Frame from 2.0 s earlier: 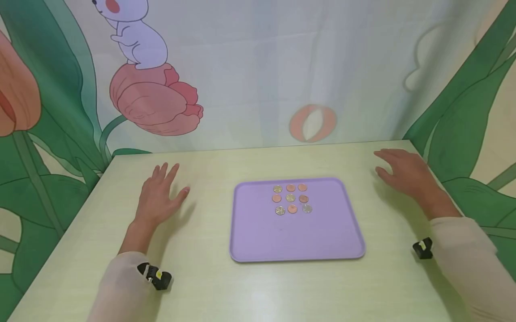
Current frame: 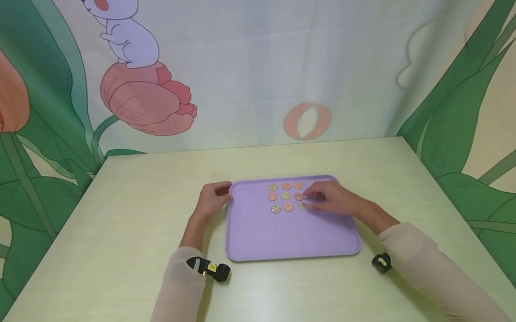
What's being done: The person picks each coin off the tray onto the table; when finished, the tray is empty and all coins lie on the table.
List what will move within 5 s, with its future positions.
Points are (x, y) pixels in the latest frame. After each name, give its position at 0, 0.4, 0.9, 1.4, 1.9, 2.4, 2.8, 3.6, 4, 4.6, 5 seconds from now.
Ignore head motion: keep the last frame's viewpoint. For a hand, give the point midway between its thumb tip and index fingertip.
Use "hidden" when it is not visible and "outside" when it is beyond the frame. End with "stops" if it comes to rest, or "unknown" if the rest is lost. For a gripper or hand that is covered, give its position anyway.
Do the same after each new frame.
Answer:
silver coin: (303, 206) (303, 206) (302, 206) (302, 206) (303, 206) (304, 206) (306, 206) (310, 195) (336, 174) (361, 179) (357, 179)
right hand: (303, 200) (301, 202) (300, 203) (299, 204) (300, 203) (300, 205) (300, 206) (305, 195) (330, 175) (353, 178) (352, 178)

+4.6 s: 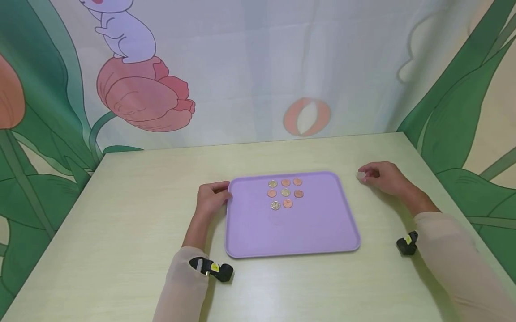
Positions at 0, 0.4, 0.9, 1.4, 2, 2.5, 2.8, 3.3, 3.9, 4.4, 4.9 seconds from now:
copper coin: (298, 194) (298, 194) (298, 194) (298, 194) (298, 194) (298, 194) (299, 194) (301, 195) (305, 191) (317, 179) (338, 170)
right hand: (353, 174) (352, 175) (351, 174) (352, 173) (320, 182) (300, 189) (295, 192) (296, 193) (302, 186) (315, 176) (335, 168)

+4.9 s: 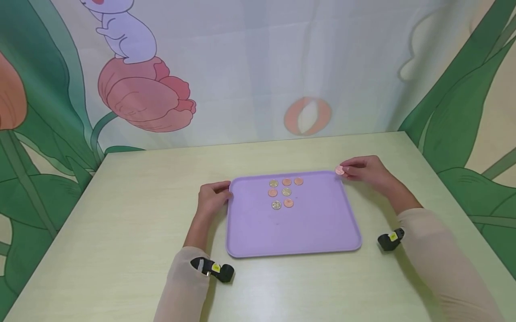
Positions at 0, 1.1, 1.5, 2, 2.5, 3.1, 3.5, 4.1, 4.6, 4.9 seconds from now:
copper coin: (339, 170) (373, 172) stops
right hand: (336, 167) (368, 169) (368, 169) (367, 170) (367, 170) (367, 167) (350, 159) (322, 163) (305, 170) (299, 176)

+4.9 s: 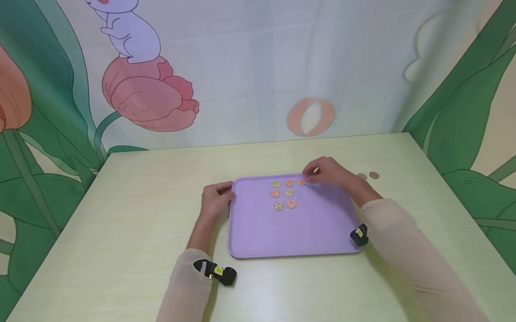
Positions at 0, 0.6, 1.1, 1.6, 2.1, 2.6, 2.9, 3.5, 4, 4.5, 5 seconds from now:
copper coin: (302, 182) (302, 182) (303, 181) (307, 177) (308, 174) (317, 163) (328, 161) (354, 163) (380, 166) (391, 174) (390, 174)
right hand: (302, 177) (298, 182) (298, 182) (300, 178) (304, 174) (313, 163) (321, 161) (345, 163) (369, 166) (379, 171) (377, 171)

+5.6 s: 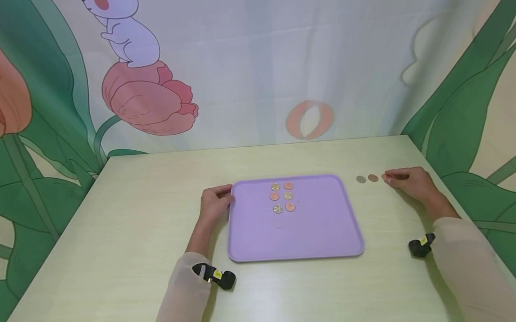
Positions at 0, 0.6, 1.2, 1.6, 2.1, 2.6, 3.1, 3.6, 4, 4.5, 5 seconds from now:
right hand: (375, 173) (375, 174) (382, 174) (370, 172) (338, 175) (311, 181) (292, 195) (289, 203) stops

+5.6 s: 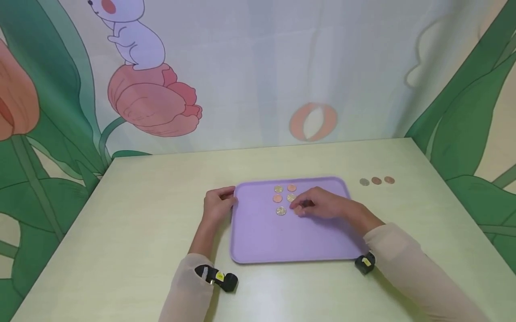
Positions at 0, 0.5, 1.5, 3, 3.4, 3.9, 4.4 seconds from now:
copper coin: (298, 209) (299, 206) (308, 194) (359, 183) (370, 188) stops
right hand: (292, 208) (295, 205) (305, 193) (351, 182) (361, 186) (360, 190) (359, 190)

